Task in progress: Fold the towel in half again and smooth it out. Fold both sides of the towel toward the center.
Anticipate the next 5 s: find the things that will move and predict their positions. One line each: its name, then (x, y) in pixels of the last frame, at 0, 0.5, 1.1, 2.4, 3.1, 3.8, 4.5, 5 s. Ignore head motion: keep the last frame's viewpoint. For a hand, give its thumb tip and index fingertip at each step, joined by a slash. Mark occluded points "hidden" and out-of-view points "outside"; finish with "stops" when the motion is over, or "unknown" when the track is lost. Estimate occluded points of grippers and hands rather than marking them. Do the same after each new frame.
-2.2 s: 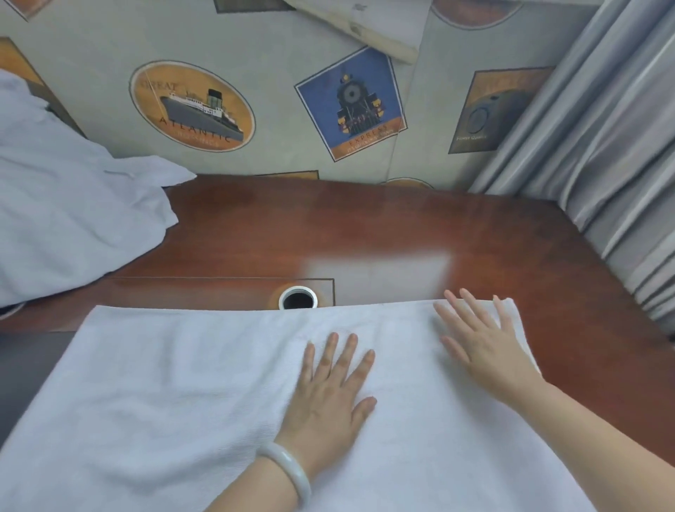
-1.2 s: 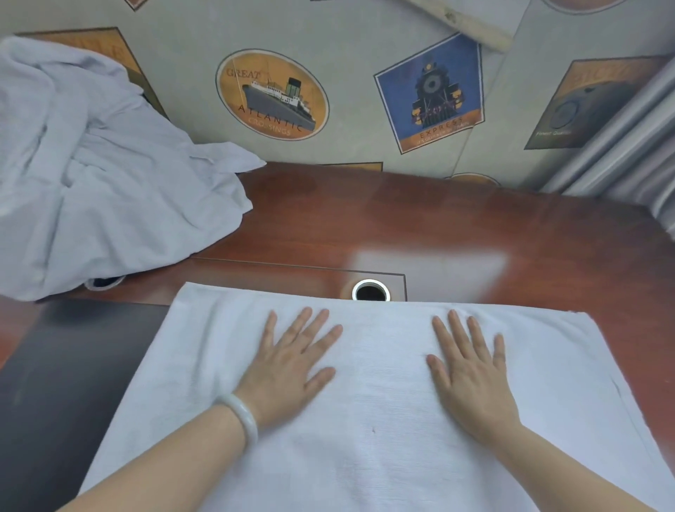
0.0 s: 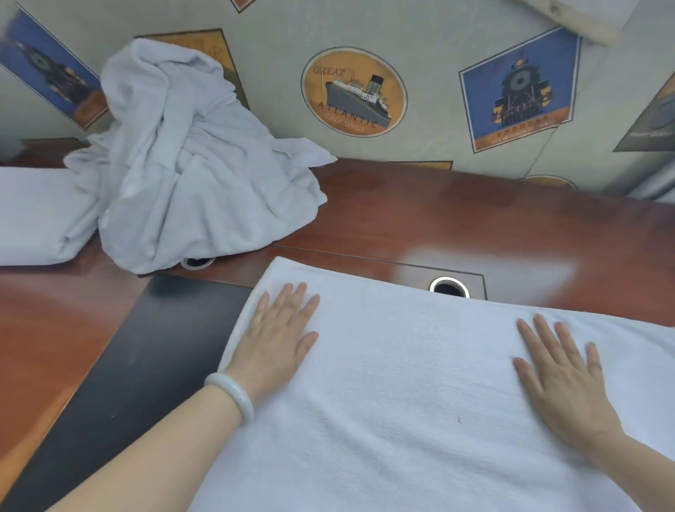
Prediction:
white towel: (443, 406) (448, 417) (464, 430) (447, 423) (457, 439) (384, 421) (382, 413) (383, 413)
left hand: (307, 330)/(304, 297) (351, 416)/(345, 370) (338, 459)/(337, 407) (505, 461)/(490, 410) (516, 420)/(503, 395) (478, 491)/(487, 446) (445, 506)/(439, 455) (503, 363)/(482, 317)
right hand: (525, 359)/(526, 324) (464, 372)/(474, 334) (394, 470)/(408, 416) outside outside (440, 355)/(469, 337) (503, 375)/(516, 339) (527, 346)/(540, 316)

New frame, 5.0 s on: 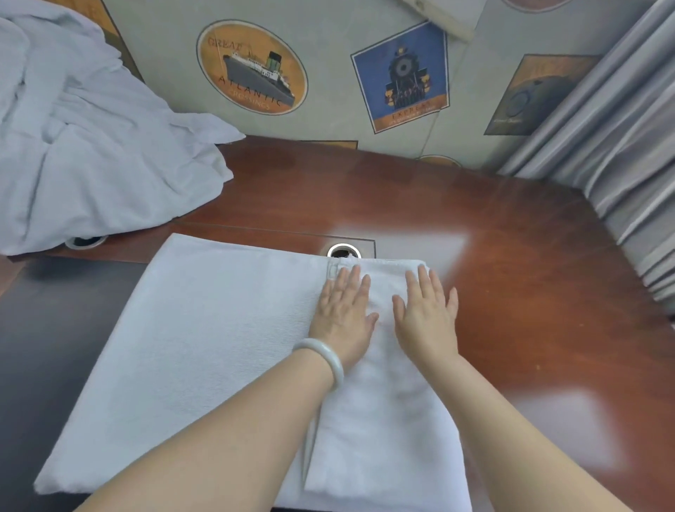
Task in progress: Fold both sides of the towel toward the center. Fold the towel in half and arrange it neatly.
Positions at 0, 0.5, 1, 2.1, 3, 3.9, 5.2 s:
white towel: (280, 364) (281, 365) (280, 352) (279, 367) (283, 372) (287, 373) (350, 388)
left hand: (377, 309)/(364, 274) (366, 317)/(359, 281) (365, 316)/(359, 280) (346, 443)/(334, 439) (326, 484)/(313, 455) (131, 349)/(105, 335) (325, 445)/(320, 383)
right hand: (396, 293)/(409, 269) (401, 286)/(419, 263) (406, 330)/(430, 303) (450, 469)/(463, 495) (374, 446)/(390, 396) (316, 365)/(336, 327) (428, 394)/(416, 348)

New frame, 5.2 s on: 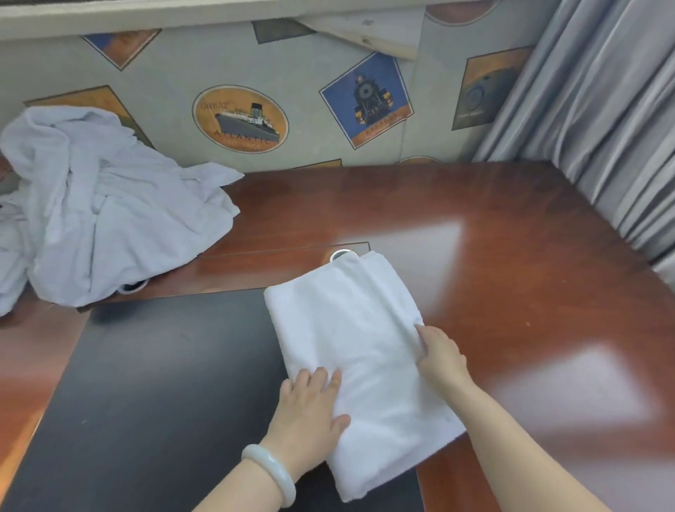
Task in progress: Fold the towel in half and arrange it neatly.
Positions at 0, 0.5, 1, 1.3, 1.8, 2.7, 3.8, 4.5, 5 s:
white towel: (364, 364) (328, 408) (326, 407) (324, 402) (330, 397) (320, 390) (323, 415) (324, 417) (330, 410)
left hand: (348, 408)/(338, 364) (268, 383)/(271, 363) (240, 362)/(229, 359) (226, 338)/(231, 344) (238, 320)/(236, 323) (221, 350)/(217, 346) (200, 469)/(208, 460) (225, 416)/(231, 426) (248, 407)/(242, 424)
right hand: (430, 359)/(416, 324) (381, 335)/(376, 319) (403, 342)/(413, 342) (425, 330)/(430, 340) (420, 320)/(425, 325) (402, 326)/(407, 329) (424, 416)/(419, 422) (409, 415)/(403, 417) (410, 411)/(407, 412)

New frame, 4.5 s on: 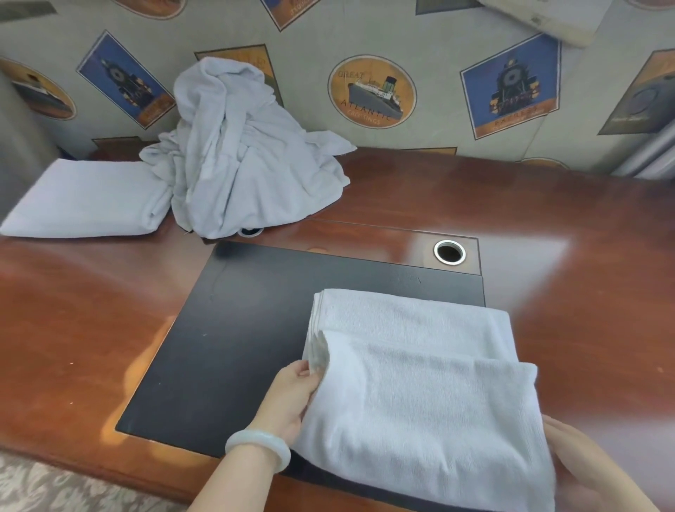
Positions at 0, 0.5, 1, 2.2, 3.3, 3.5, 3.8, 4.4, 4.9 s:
white towel: (422, 396) (427, 391) (424, 394) (415, 401) (411, 376) (403, 371) (402, 369) (406, 375) (413, 378)
left hand: (331, 366)/(332, 377) (352, 365)/(342, 377) (321, 366)/(315, 391) (332, 371)/(332, 351) (357, 306)/(359, 285) (479, 379)/(494, 348) (509, 386)/(515, 349) (450, 349)/(456, 313) (323, 308)/(320, 285)
right hand: (512, 421)/(501, 421) (512, 418)/(503, 418) (530, 430)/(515, 417) (520, 392)/(517, 378) (519, 321)/(522, 328) (528, 384)/(522, 398) (530, 427)/(528, 448) (476, 334)/(476, 307) (471, 336)/(483, 315)

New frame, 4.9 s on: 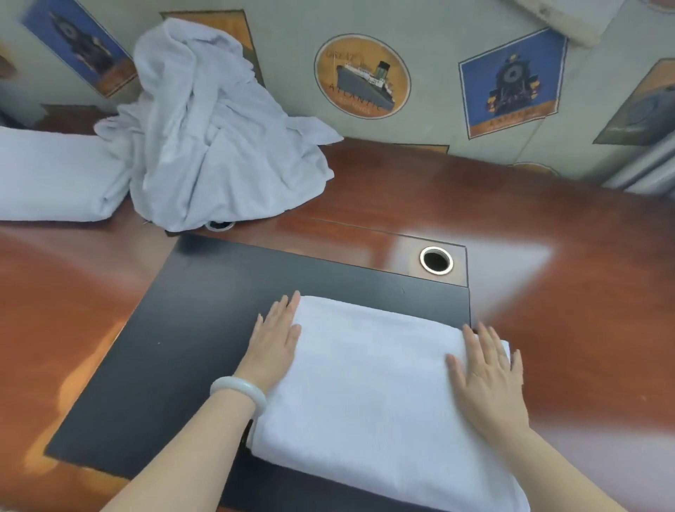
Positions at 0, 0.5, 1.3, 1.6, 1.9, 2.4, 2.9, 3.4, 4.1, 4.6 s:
white towel: (390, 401) (382, 389) (366, 397) (376, 398) (385, 403) (386, 401) (390, 403) (386, 402) (392, 413) (387, 420)
left hand: (296, 320)/(294, 292) (250, 410)/(262, 415) (254, 401)/(255, 392) (343, 399)/(346, 363) (346, 402)/(349, 362) (316, 383)/(324, 346) (349, 346)/(354, 315) (333, 357)/(335, 321) (294, 377)/(269, 339) (300, 379)/(285, 374)
right hand: (454, 356)/(468, 332) (293, 337)/(300, 309) (290, 335)/(295, 301) (375, 388)/(388, 353) (466, 438)/(483, 402) (498, 453)/(512, 422) (445, 353)/(459, 330) (470, 396)/(486, 362) (480, 404)/(508, 361) (482, 400)/(478, 404)

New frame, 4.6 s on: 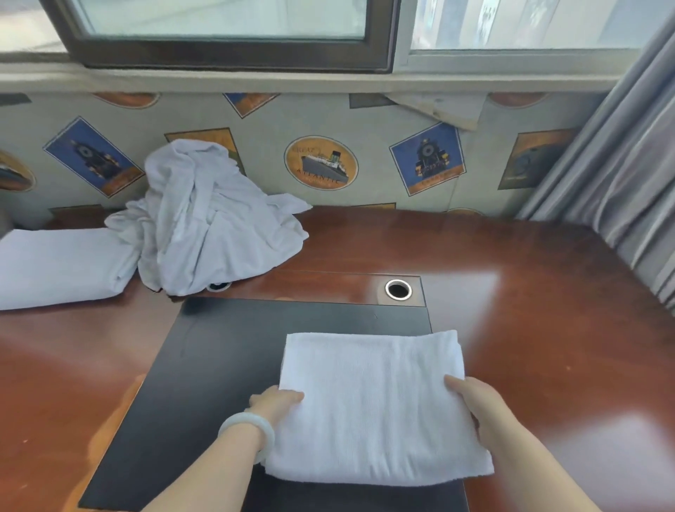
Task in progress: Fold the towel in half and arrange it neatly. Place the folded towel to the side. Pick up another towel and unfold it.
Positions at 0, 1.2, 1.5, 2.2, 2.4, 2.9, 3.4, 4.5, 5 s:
white towel: (374, 406) (65, 309) (59, 299) (103, 277) (99, 276) (72, 287) (55, 276) stops
white towel: (216, 220) (216, 220) (216, 220) (216, 220) (216, 220) (216, 220) (216, 220) (265, 229) (336, 292)
left hand: (302, 395)/(289, 397) outside outside outside outside outside (75, 239)/(82, 229) (179, 246)/(180, 244) (318, 310)/(320, 322)
right hand: (445, 383)/(443, 389) (79, 264)/(77, 260) (68, 257)/(78, 254) (105, 254)/(129, 260) (100, 250)/(129, 258) (84, 260)/(89, 271) (125, 231)/(126, 237) (278, 194)/(268, 198) (396, 228)/(382, 231)

